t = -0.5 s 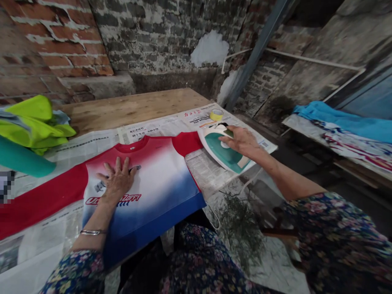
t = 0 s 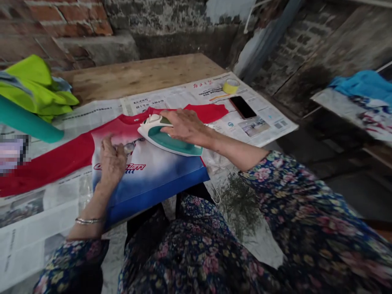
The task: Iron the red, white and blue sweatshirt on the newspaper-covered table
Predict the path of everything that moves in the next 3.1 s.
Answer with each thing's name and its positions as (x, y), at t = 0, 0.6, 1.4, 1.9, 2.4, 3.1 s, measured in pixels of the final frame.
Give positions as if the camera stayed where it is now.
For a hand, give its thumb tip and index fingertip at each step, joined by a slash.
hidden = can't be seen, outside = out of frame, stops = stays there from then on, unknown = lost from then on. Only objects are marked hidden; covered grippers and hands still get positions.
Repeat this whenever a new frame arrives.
teal and white iron: (170, 136) (189, 120) (185, 131) (150, 164) (172, 146) (145, 167)
right hand: (160, 129)/(157, 119) (180, 112)/(180, 101) (177, 120)/(178, 113) (143, 160)/(132, 149) (168, 139)/(162, 128) (139, 167)/(127, 155)

